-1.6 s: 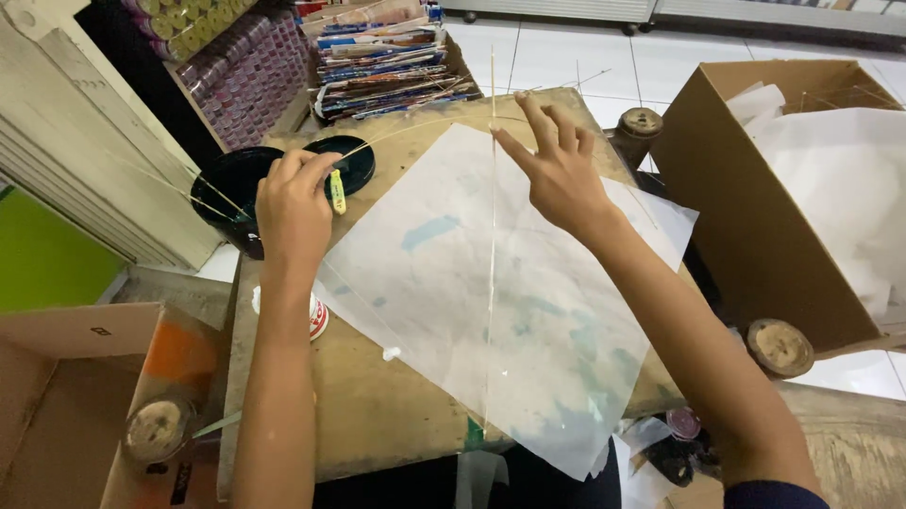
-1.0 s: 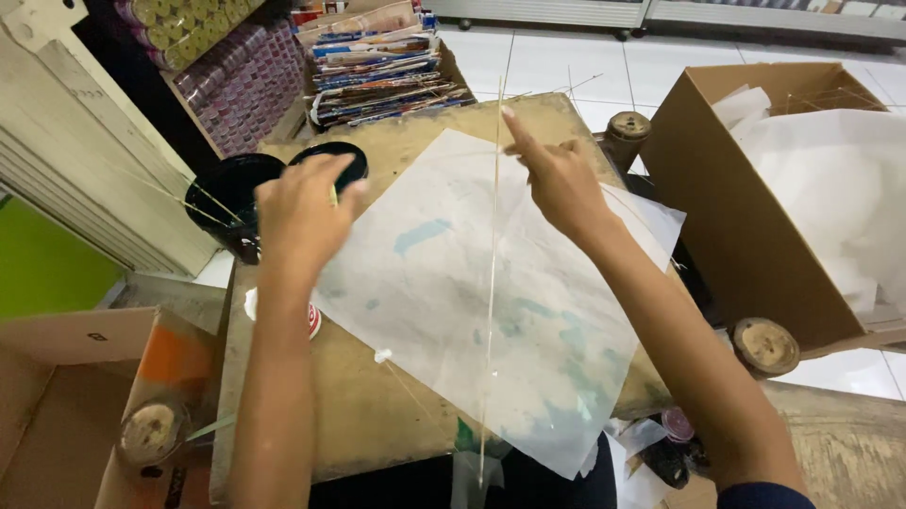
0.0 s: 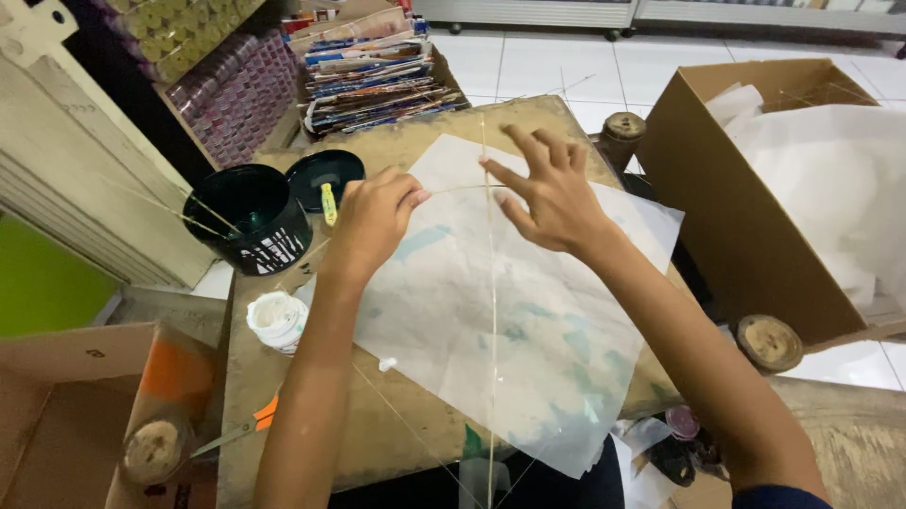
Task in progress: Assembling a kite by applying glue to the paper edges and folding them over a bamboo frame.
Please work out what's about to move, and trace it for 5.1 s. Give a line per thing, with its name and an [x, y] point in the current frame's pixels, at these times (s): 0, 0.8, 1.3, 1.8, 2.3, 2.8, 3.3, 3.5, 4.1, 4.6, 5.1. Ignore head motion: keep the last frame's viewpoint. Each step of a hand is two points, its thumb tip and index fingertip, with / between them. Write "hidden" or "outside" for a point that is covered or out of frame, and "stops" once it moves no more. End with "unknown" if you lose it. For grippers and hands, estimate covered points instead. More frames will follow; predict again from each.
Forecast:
bamboo kite frame: [493, 276] [484, 276] [502, 274] [490, 275] [489, 251] [480, 195] [476, 190] [476, 188] [480, 210] [498, 287] [508, 293]
left hand: [425, 196]/[419, 201] [421, 198]/[411, 201] [430, 199]/[419, 204] [428, 195]/[416, 201] [428, 171]/[417, 174] [418, 100]/[410, 102] [411, 93]/[410, 95] [412, 89]/[406, 93] [417, 109]/[415, 119] [446, 200]/[441, 205] [449, 203]/[442, 211]
right hand: [496, 194]/[484, 163] [466, 226]/[489, 188] [457, 174]/[485, 138] [492, 236]/[482, 194] [517, 350]/[487, 313] [504, 319]/[477, 292] [501, 290]/[496, 238] [521, 270]/[480, 276] [525, 253]/[506, 229] [564, 203]/[520, 169] [539, 202]/[515, 182]

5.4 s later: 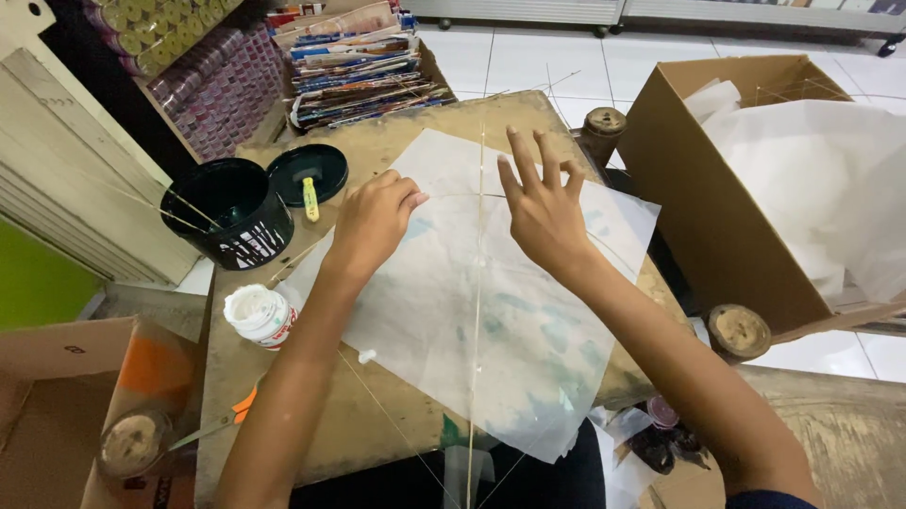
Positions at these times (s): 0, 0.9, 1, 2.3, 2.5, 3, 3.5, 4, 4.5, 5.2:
bamboo kite frame: [478, 283] [482, 288] [479, 287] [477, 257] [478, 236] [493, 212] [464, 112] [526, 105] [493, 154] [480, 172]
left hand: [421, 196]/[415, 202] [423, 204]/[415, 209] [421, 203]/[413, 208] [418, 162]/[410, 166] [422, 142]/[415, 147] [430, 82]/[421, 89] outside [188, 2]/[320, 54] [421, 112]/[404, 145] [300, 104]/[320, 133]
right hand: [522, 184]/[501, 159] [471, 196]/[474, 167] [474, 183]/[475, 157] [512, 204]/[512, 164] [513, 256]/[509, 219] [498, 259]/[481, 222] [467, 128]/[477, 67] [517, 104]/[530, 55] [500, 157]/[496, 145] [472, 479]/[416, 406]

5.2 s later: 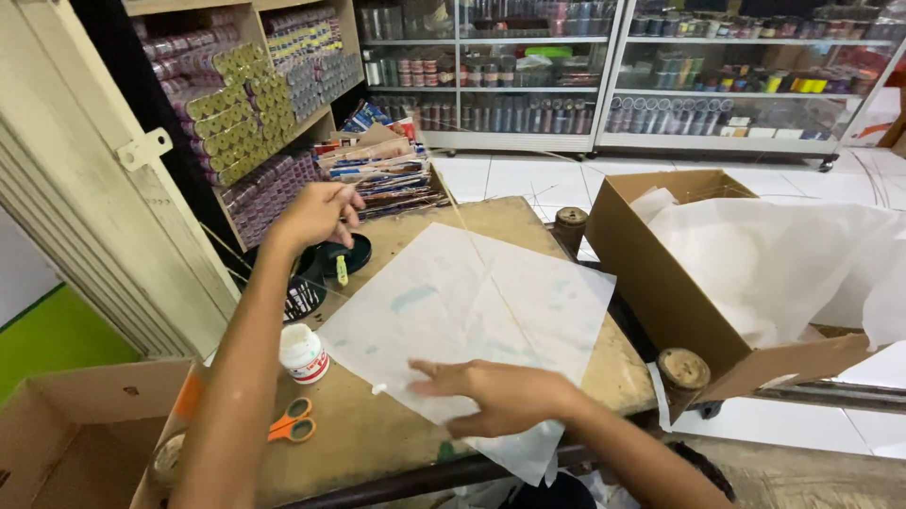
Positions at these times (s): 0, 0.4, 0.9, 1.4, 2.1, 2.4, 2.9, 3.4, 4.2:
bamboo kite frame: [467, 238] [456, 221] [462, 270] [456, 298] [461, 317] [464, 326] stops
left hand: [347, 191]/[358, 209] [357, 200]/[370, 214] [372, 218]/[381, 216] [369, 251]/[372, 248] [378, 276]/[380, 272] [378, 291]/[381, 288] stops
right hand: [452, 438]/[413, 388] [507, 198]/[504, 153] [526, 203]/[515, 185] [519, 232]/[508, 217] [522, 251]/[512, 235] [521, 256]/[509, 240] [519, 262]/[511, 243] stops

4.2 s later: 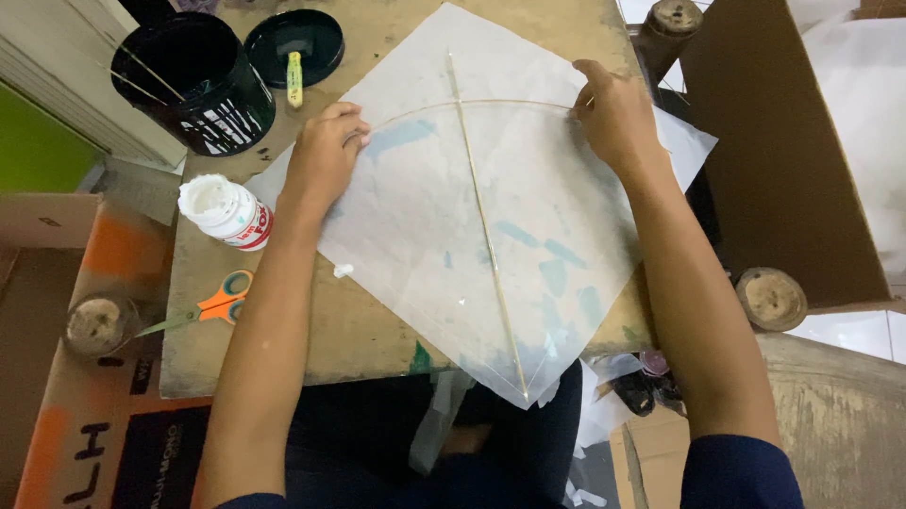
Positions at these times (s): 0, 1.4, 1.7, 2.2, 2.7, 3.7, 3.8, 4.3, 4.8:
left hand: [363, 140]/[365, 134] [390, 139]/[394, 114] [417, 136]/[425, 106] [439, 92]/[450, 67] [452, 84]/[456, 75] [451, 59]/[452, 61] [456, 61]/[453, 61] [456, 72]/[458, 66] [460, 97]/[460, 97]
right hand: [585, 112]/[579, 63] [539, 119]/[531, 70] [475, 153]/[460, 110] [471, 157]/[455, 125] [470, 158]/[457, 129] [471, 155]/[456, 128] [473, 156]/[456, 129] [474, 155]/[457, 129] [472, 161]/[457, 137]

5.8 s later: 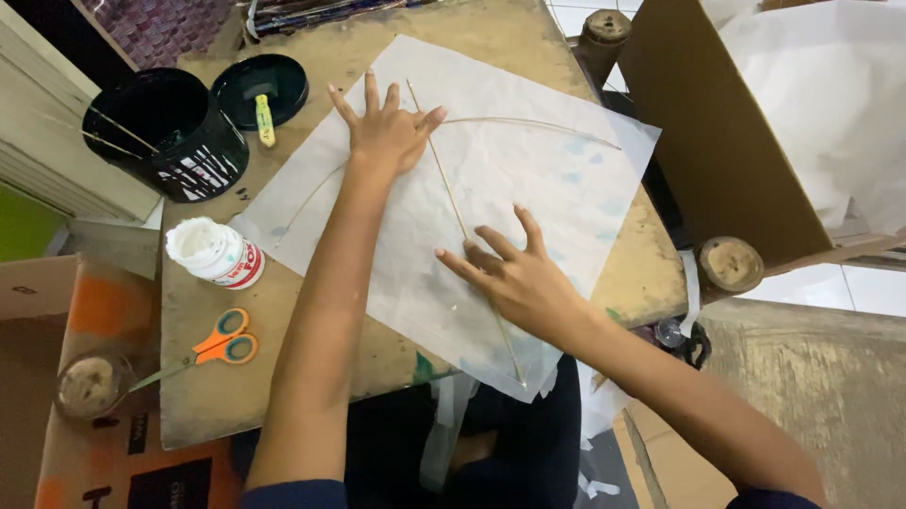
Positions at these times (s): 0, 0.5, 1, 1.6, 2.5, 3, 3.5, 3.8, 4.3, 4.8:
bamboo kite frame: [453, 205] [453, 205] [453, 205] [453, 205] [453, 205] [453, 205] [453, 205] [456, 204] [445, 179] [445, 176]
white kite paper sheet: [453, 205] [453, 205] [453, 205] [453, 205] [453, 205] [453, 205] [453, 205] [457, 206] [442, 184] [442, 184]
left hand: [440, 109]/[424, 114] [451, 166]/[444, 157] [458, 236]/[461, 215] [474, 226]/[459, 209] [489, 314]/[483, 282] [494, 311]/[481, 281] [496, 307]/[483, 282] [502, 311]/[488, 276] [487, 267]/[478, 242] [485, 262]/[474, 243]
right hand: [475, 281]/[439, 246] [488, 298]/[456, 254] [498, 299]/[464, 260] [513, 338]/[482, 303] [490, 391]/[481, 338] [502, 432]/[490, 383] [518, 462]/[509, 410] [536, 423]/[570, 367] [524, 372]/[524, 320] [515, 385]/[501, 340]

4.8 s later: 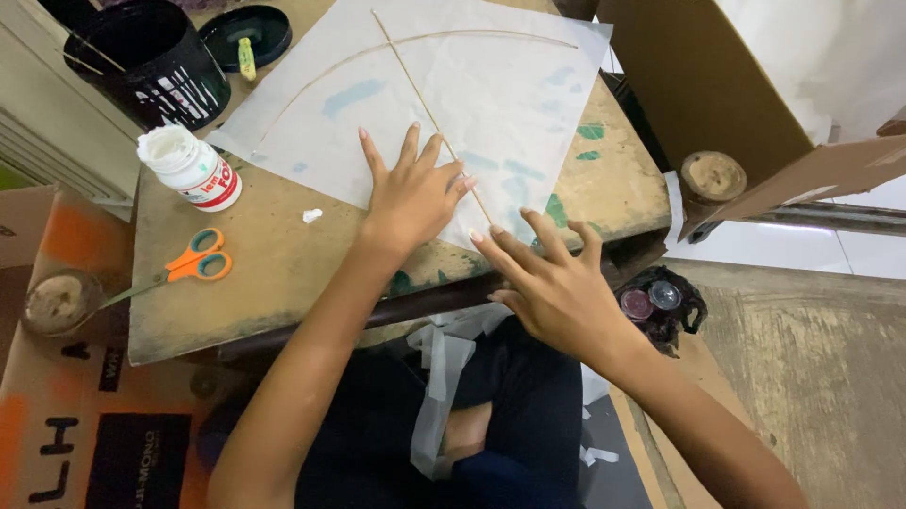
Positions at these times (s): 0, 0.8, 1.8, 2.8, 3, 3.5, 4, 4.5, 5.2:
white glue jar with red label: [190, 170] [190, 170] [190, 170] [190, 170] [190, 157] [251, 93] [290, 110] [287, 106] [295, 116]
left hand: [468, 181]/[459, 171] [469, 175]/[463, 169] [442, 165]/[445, 134] [152, 168]/[158, 130] [194, 173]/[183, 142] [271, 126]/[245, 56] [304, 135]/[296, 91] [299, 133]/[298, 92] [310, 147]/[296, 91]
right hand: [496, 293]/[479, 237] [491, 281]/[489, 210] [507, 136]/[499, 57] [191, 137]/[149, 89] [196, 140]/[164, 99] [282, 108]/[241, 59] [341, 142]/[315, 112] [333, 165]/[314, 134] [333, 166]/[304, 129]

